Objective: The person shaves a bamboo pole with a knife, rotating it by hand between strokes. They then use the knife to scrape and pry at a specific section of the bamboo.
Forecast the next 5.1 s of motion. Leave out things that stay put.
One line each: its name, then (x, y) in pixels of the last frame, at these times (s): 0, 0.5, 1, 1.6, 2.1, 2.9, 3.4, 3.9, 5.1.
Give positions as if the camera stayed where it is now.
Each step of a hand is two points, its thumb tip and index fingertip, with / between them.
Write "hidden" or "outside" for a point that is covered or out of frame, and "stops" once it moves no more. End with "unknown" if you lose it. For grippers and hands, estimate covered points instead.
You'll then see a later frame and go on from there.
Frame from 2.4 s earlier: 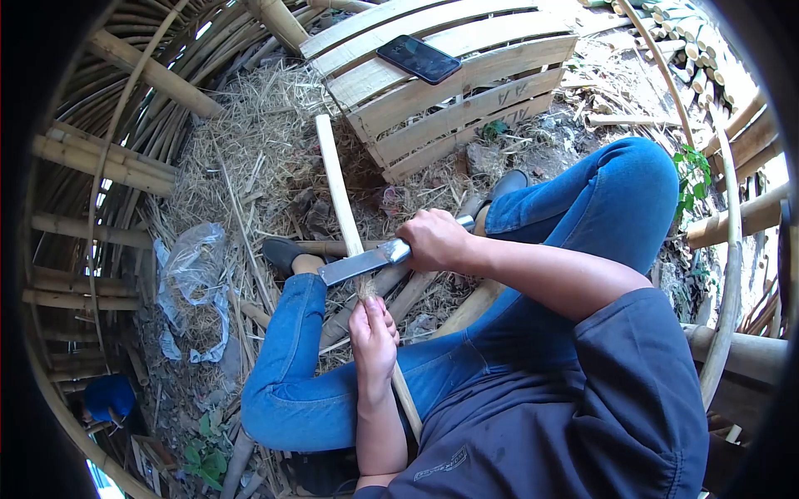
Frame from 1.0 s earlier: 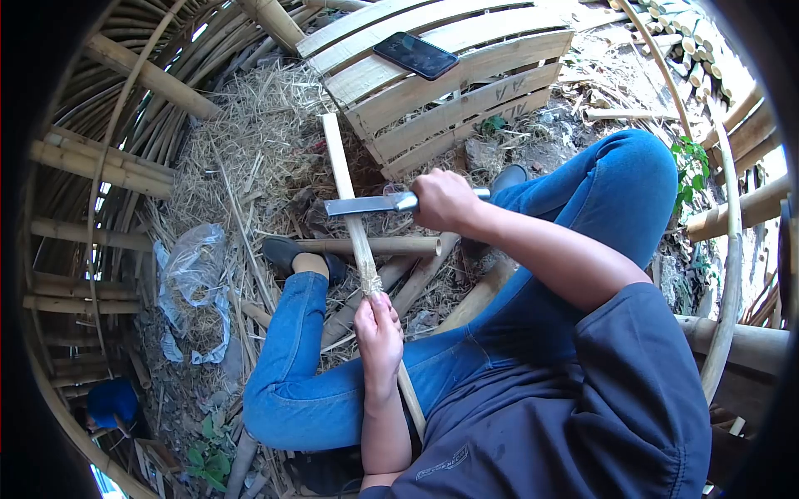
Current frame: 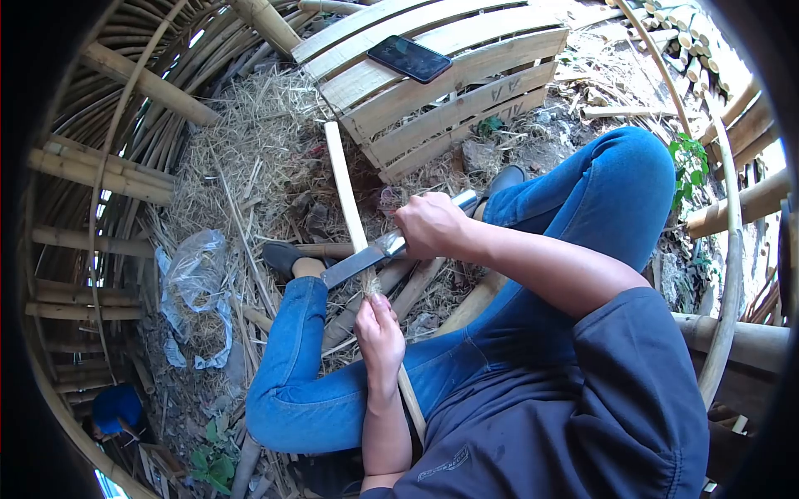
pale split bamboo stick: (371, 284) (377, 284) (374, 282) (376, 283) (383, 279) (380, 284) (398, 287) (364, 282) (385, 287)
metal-handled knife: (390, 245) (403, 179) (386, 231) (396, 204) (416, 144) (401, 183) (428, 117) (377, 170) (403, 165)
left hand: (375, 295)/(390, 310) (381, 297)/(398, 312) (377, 291)/(394, 307) (383, 298)/(394, 313) (387, 294)/(403, 311) (386, 301)/(398, 315) (402, 300)/(413, 315) (369, 295)/(384, 309) (390, 301)/(404, 317)
right hand: (414, 239)/(419, 233) (425, 186)/(425, 181) (409, 229)/(413, 222) (421, 203)/(422, 196) (420, 157)/(417, 152) (424, 191)/(425, 185) (445, 134)/(448, 127) (393, 189)/(406, 168) (429, 171)/(432, 168)

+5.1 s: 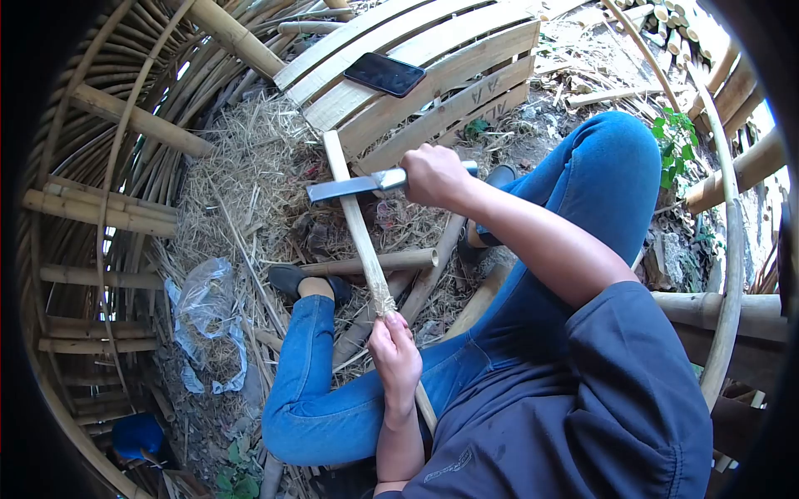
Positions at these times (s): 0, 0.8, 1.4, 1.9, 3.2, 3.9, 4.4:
pale split bamboo stick: (382, 299) (402, 302) (366, 302) (371, 301) (386, 305) (374, 304) (378, 303)
metal-handled knife: (388, 180) (406, 124) (391, 167) (381, 214) (394, 171) (380, 235) (387, 191)
left hand: (388, 312)/(404, 326) (407, 314)/(421, 329) (372, 312)/(388, 328) (374, 310)/(394, 324) (412, 315)/(408, 329) (393, 308)/(392, 324) (401, 315)/(400, 330)
right hand: (414, 183)/(417, 179) (427, 137)/(432, 134) (399, 175)/(404, 172) (403, 222)/(406, 214) (418, 174)/(419, 170) (407, 234)/(408, 226) (411, 192)/(413, 188)

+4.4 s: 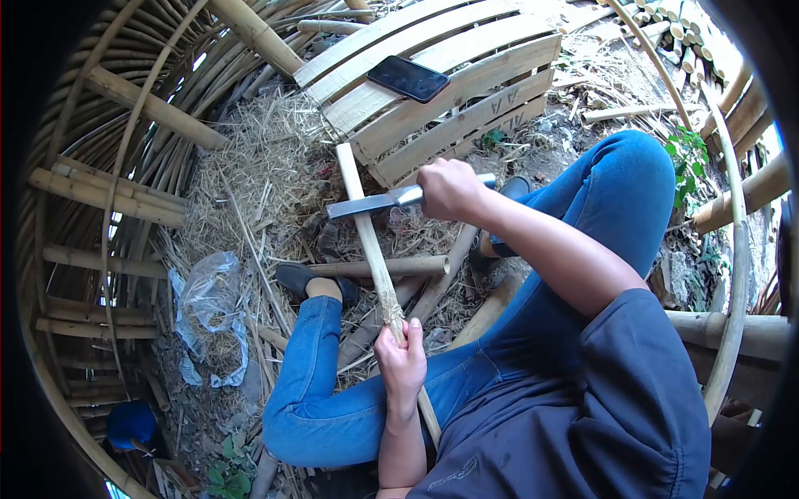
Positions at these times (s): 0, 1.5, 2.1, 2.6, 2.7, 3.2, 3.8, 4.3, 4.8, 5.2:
metal-handled knife: (406, 196) (413, 181) (403, 206) (413, 181) (418, 165) (421, 152) (402, 232) (416, 168) (402, 224) (408, 187)
right hand: (431, 198)/(432, 195) (438, 187)/(441, 178) (431, 203)/(433, 200) (441, 182)/(441, 178) (445, 170)/(445, 166) (446, 160)/(447, 155) (429, 222)/(431, 218) (438, 176)/(439, 169) (430, 218)/(430, 213) (432, 192)/(432, 187)

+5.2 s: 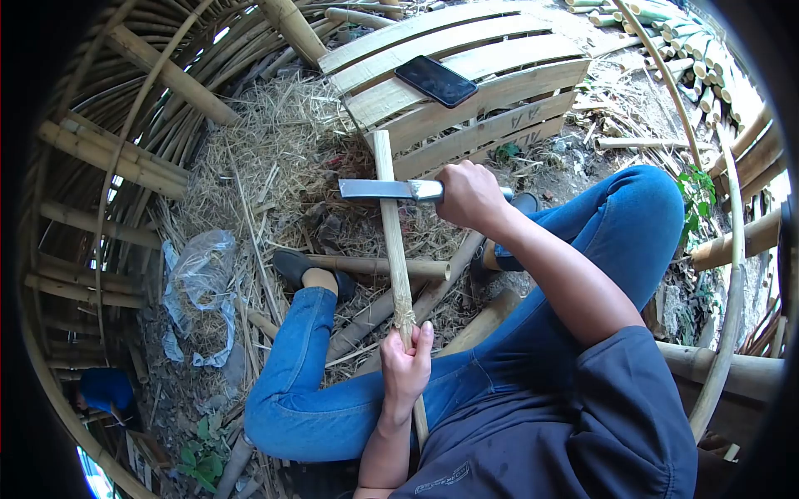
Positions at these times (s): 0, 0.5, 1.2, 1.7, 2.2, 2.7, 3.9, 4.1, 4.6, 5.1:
pale split bamboo stick: (404, 316) (406, 313) (392, 312) (414, 314) (385, 308) (385, 307) (392, 303) (393, 306) (326, 254) (344, 210)
metal-handled knife: (424, 190) (437, 159) (413, 220) (438, 151) (418, 209) (405, 242) (438, 173) (450, 168) (433, 211) (432, 207)
left hand: (428, 325)/(419, 344) (426, 321)/(421, 340) (418, 322)/(411, 341) (438, 327)/(428, 341) (395, 316)/(398, 334) (385, 315)/(399, 336) (404, 331)/(403, 318) (421, 357)/(419, 340) (358, 310)/(359, 307) (370, 291)/(381, 285)
right hand: (447, 198)/(447, 192) (455, 170)/(456, 168) (442, 217)/(441, 212) (464, 160)/(466, 158) (442, 220)/(449, 211) (433, 234)/(438, 230) (450, 187)/(458, 179) (461, 184)/(466, 175) (456, 218)/(455, 206) (445, 219)/(453, 208)

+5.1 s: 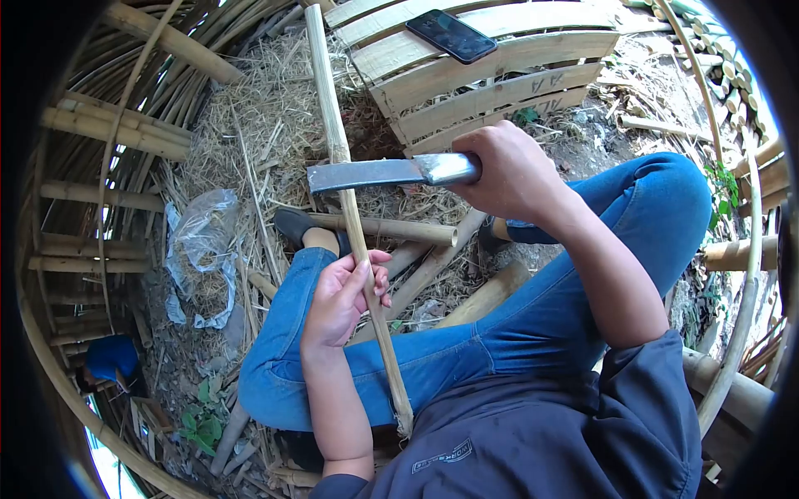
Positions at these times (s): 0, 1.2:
pale split bamboo stick: (342, 168) (358, 164)
metal-handled knife: (439, 168) (418, 200)
left hand: (367, 258)/(380, 252) (380, 251)/(392, 267)
right hand: (453, 183)/(464, 172) (448, 195)/(451, 194)

